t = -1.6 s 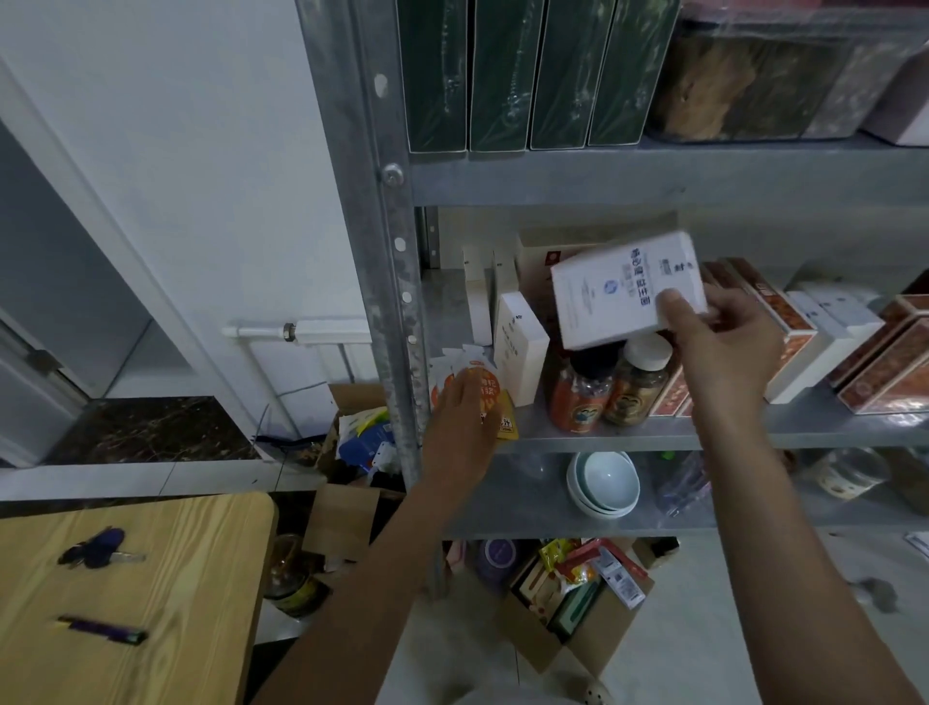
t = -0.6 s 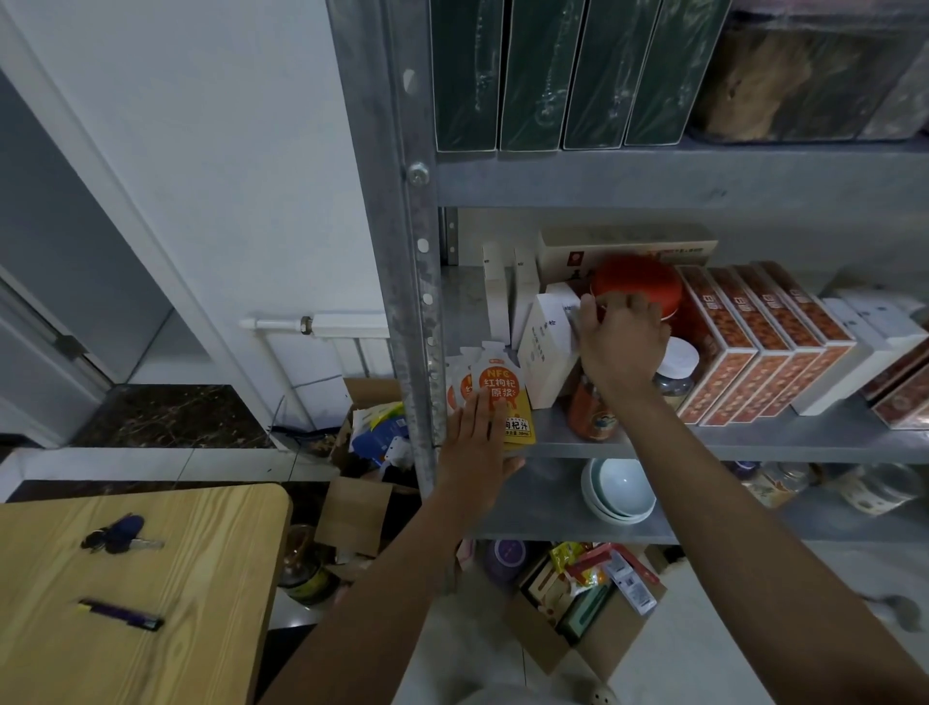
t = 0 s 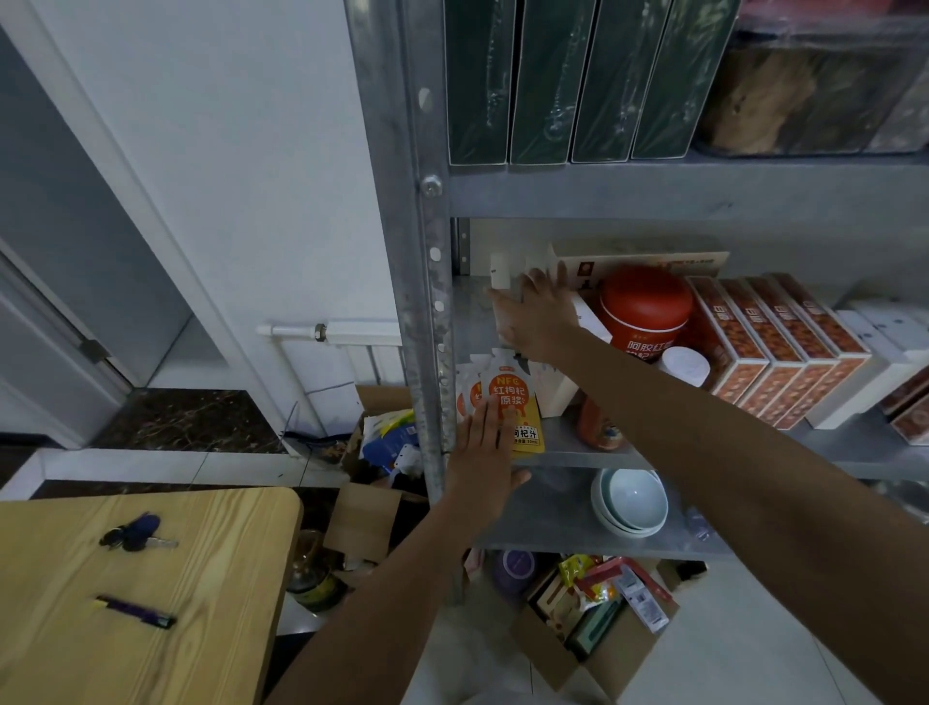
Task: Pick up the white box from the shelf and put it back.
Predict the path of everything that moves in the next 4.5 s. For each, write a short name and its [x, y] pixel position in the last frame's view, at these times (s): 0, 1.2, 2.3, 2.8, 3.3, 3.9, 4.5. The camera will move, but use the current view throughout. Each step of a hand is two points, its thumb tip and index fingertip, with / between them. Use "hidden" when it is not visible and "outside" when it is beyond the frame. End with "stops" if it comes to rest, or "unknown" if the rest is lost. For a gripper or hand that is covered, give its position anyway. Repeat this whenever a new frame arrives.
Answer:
white box with blue logo: [501, 291] [534, 297] [560, 424] [573, 434] [525, 378] [553, 399] [560, 413]
left hand: [528, 466]/[508, 399] [535, 464]/[506, 398] [567, 467]/[524, 387] [580, 442]/[543, 381] [481, 367]/[491, 406] [504, 407]/[510, 420] [506, 440]/[544, 455]
right hand: [501, 324]/[493, 283] [575, 283]/[583, 260] [580, 375]/[580, 370] [559, 396]/[551, 409] [566, 374]/[549, 361] [577, 368]/[578, 367] [598, 406]/[610, 349]

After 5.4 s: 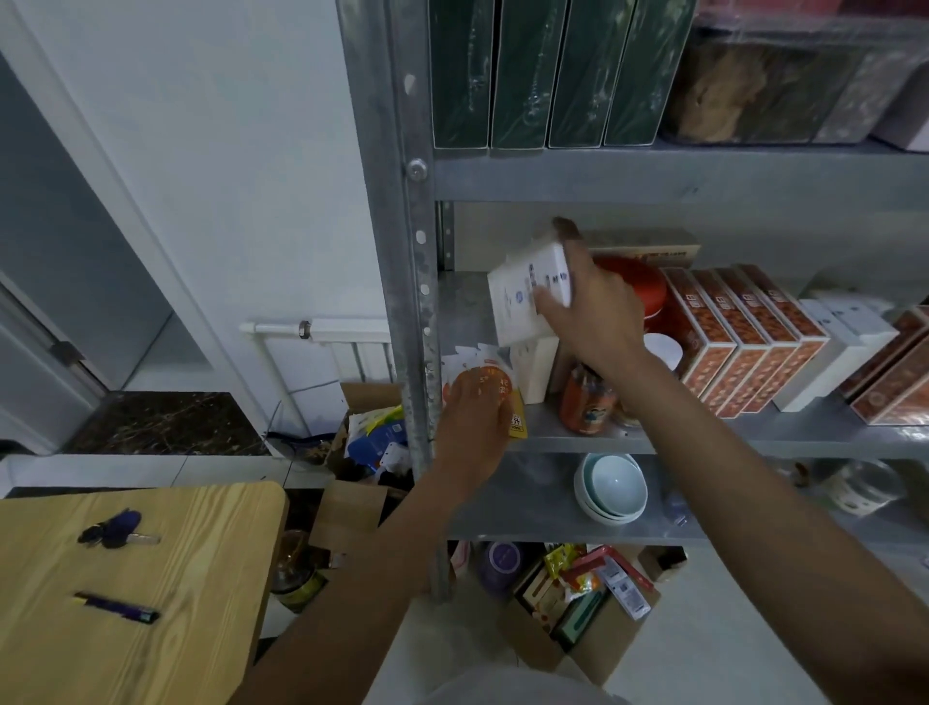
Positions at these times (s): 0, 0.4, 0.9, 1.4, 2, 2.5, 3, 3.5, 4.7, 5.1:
white box with blue logo: [528, 294] [487, 272] [485, 287] stops
white box with blue logo: [517, 287] [517, 287] [517, 287] [517, 287] [517, 287] [517, 287] [512, 268] [514, 248] [601, 348] [634, 374]
left hand: [502, 392]/[494, 370] [520, 441]/[499, 381] [520, 446]/[502, 384] [517, 446]/[503, 382] [516, 446]/[502, 383] [515, 447]/[503, 383] [516, 447]/[502, 384] [516, 449]/[502, 384] [511, 351]/[527, 355] [553, 413]/[559, 388]
right hand: [540, 283]/[564, 216] [490, 265]/[505, 208] [484, 282]/[491, 242] [478, 284]/[489, 244] [475, 278]/[494, 249] [523, 257]/[537, 265] [520, 276]/[533, 269] [524, 239]/[543, 238] [627, 294]/[618, 324] [675, 296]/[602, 309]

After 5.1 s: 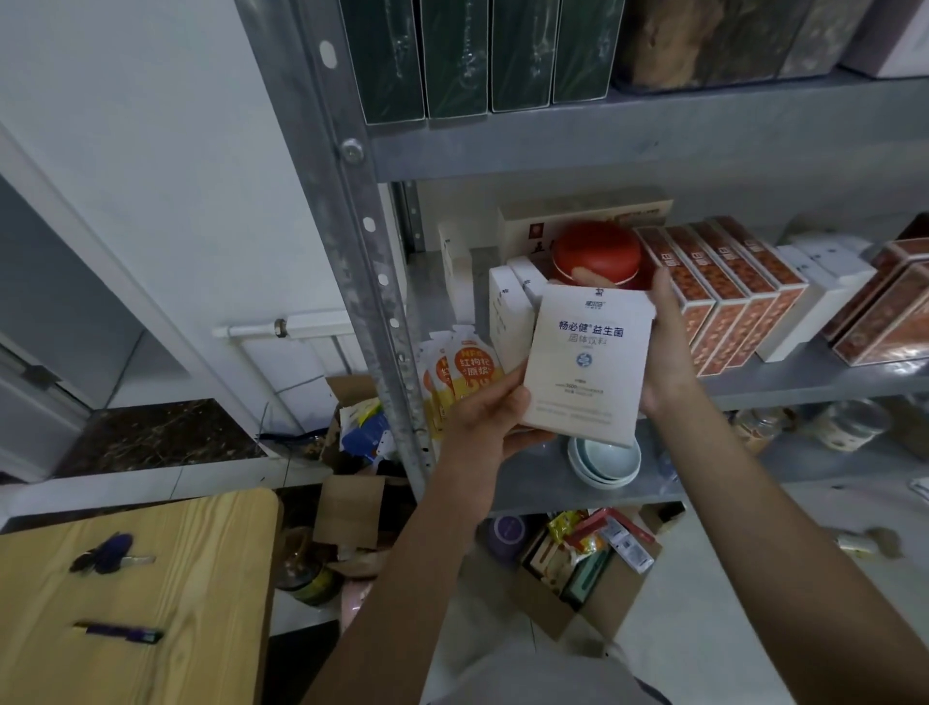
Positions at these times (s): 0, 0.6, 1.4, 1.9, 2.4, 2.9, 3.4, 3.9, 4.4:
white box with blue logo: [588, 363] [579, 360] [554, 336] [537, 332] [572, 328] [569, 344] [549, 288] [503, 214] [488, 244]
left hand: [531, 394]/[536, 366] [590, 402]/[554, 347] [532, 359]/[507, 317] [507, 368]/[494, 319] [493, 342]/[542, 371] [528, 375]/[505, 341] [474, 345]/[479, 338] [506, 428]/[480, 366] [506, 429]/[481, 366]
right hand: [644, 259]/[572, 279] [622, 277]/[577, 289] [597, 315]/[591, 311] [619, 277]/[587, 283] [614, 352]/[596, 312] [607, 308]/[607, 270] [591, 314]/[617, 246] [523, 195]/[544, 196] [493, 240]/[492, 195]

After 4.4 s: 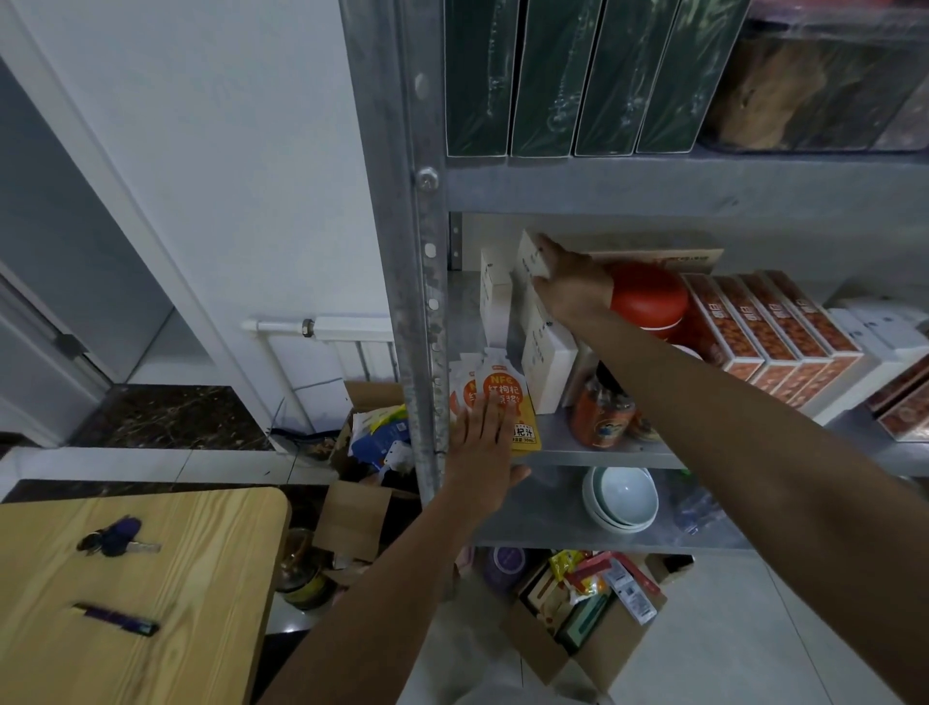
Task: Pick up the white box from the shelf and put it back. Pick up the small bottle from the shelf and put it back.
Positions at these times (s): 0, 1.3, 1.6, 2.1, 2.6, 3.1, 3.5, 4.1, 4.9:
white box with blue logo: [533, 275] [529, 297] stops
small orange bottle with black cap: [602, 407] [609, 409] [616, 440] [604, 496] [588, 506] [611, 500] [622, 506] [627, 489] [636, 475]
left hand: [528, 463]/[510, 395] [529, 465]/[511, 398] [527, 428]/[518, 401] [578, 452]/[617, 492] [570, 480]/[610, 503] [601, 455]/[657, 499] [600, 467]/[667, 508] [597, 468]/[662, 523] [657, 530]/[616, 460]
right hand: [538, 271]/[541, 226] [600, 407]/[635, 377] [638, 415]/[660, 394] [595, 427]/[577, 456] [572, 447]/[551, 468] [612, 419]/[575, 445] [596, 438]/[585, 452] [652, 419]/[623, 407] [621, 428]/[649, 418]

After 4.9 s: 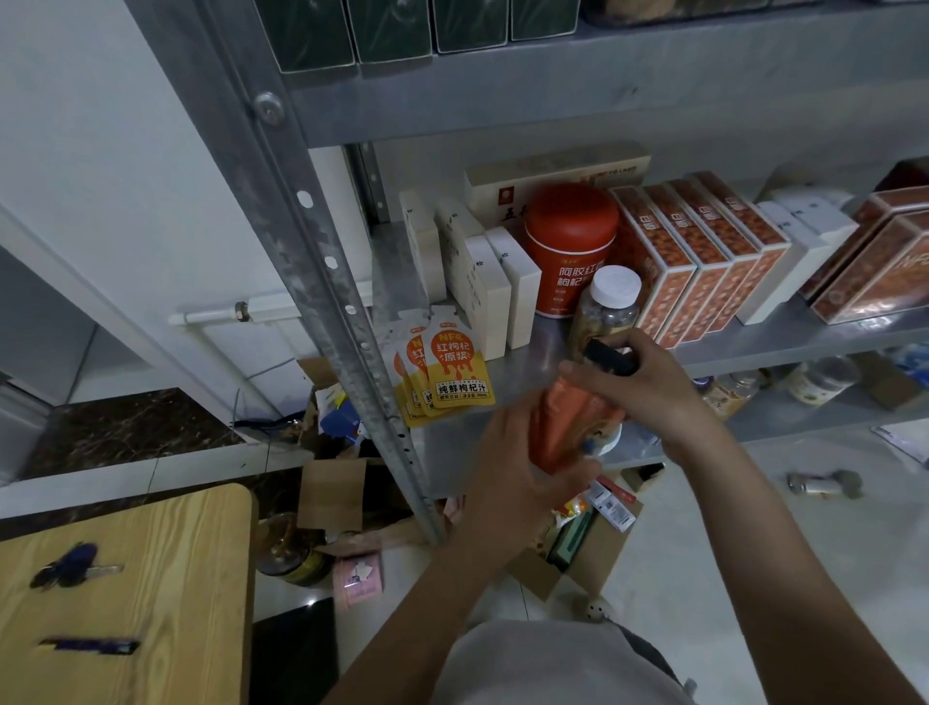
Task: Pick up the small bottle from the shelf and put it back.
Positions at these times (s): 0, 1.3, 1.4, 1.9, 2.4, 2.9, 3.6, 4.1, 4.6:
small orange bottle with black cap: [579, 406] [552, 342] [550, 340] [543, 336] [551, 335] stops
small gold bottle with white cap: [604, 313] [606, 314] [607, 315] [649, 321] [682, 395] [680, 408] [692, 385] [678, 355] [673, 339]
left hand: [603, 456]/[560, 394] [575, 370]/[515, 345] [567, 363]/[512, 345] [548, 371]/[512, 340] [649, 381]/[713, 413] [659, 393]/[708, 413] [657, 355]/[690, 385] [653, 342]/[727, 368] [653, 343]/[644, 348]
right hand: [559, 362]/[588, 347] [607, 306]/[623, 271] [605, 308]/[623, 274] [644, 316]/[671, 268] [664, 322]/[657, 332] [647, 346]/[636, 360] [673, 315]/[670, 315] [709, 299]/[667, 312] [740, 279]/[692, 274]

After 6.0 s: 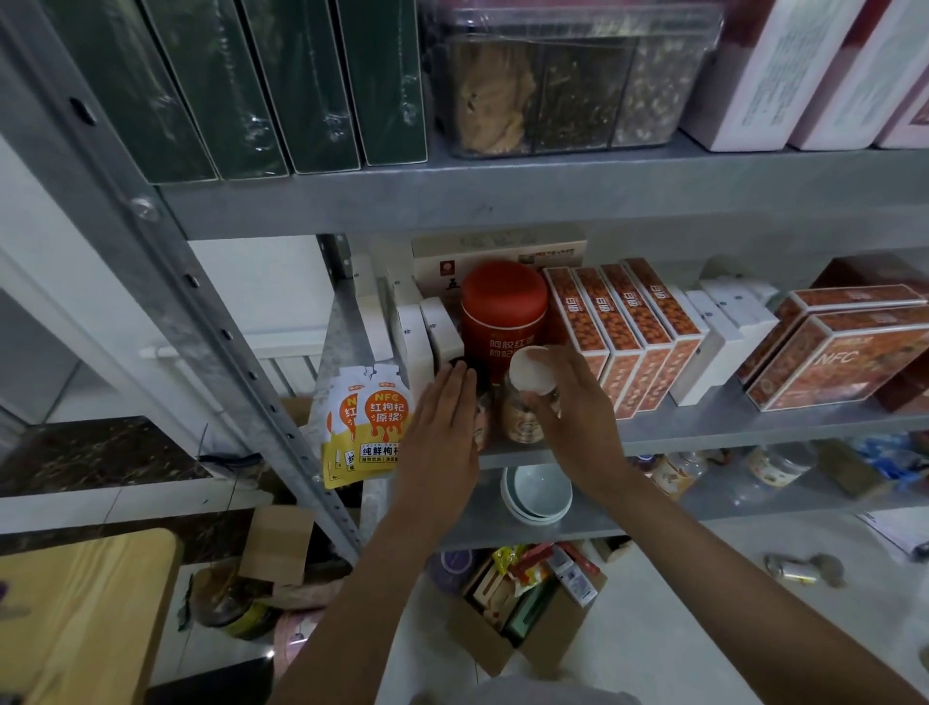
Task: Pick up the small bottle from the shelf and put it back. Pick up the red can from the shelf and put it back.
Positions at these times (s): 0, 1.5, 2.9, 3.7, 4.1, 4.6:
large red can: [504, 317] [498, 310] [769, 465] [810, 522] [762, 544] hidden
left hand: [461, 440]/[467, 375] [494, 366]/[454, 312] [665, 429]/[687, 420] [725, 549]/[726, 545] [720, 517]/[712, 494] unknown
right hand: [526, 399]/[531, 357] [470, 331]/[509, 250] [897, 474]/[890, 364] [899, 413]/[795, 429] [823, 415]/[723, 426] unknown

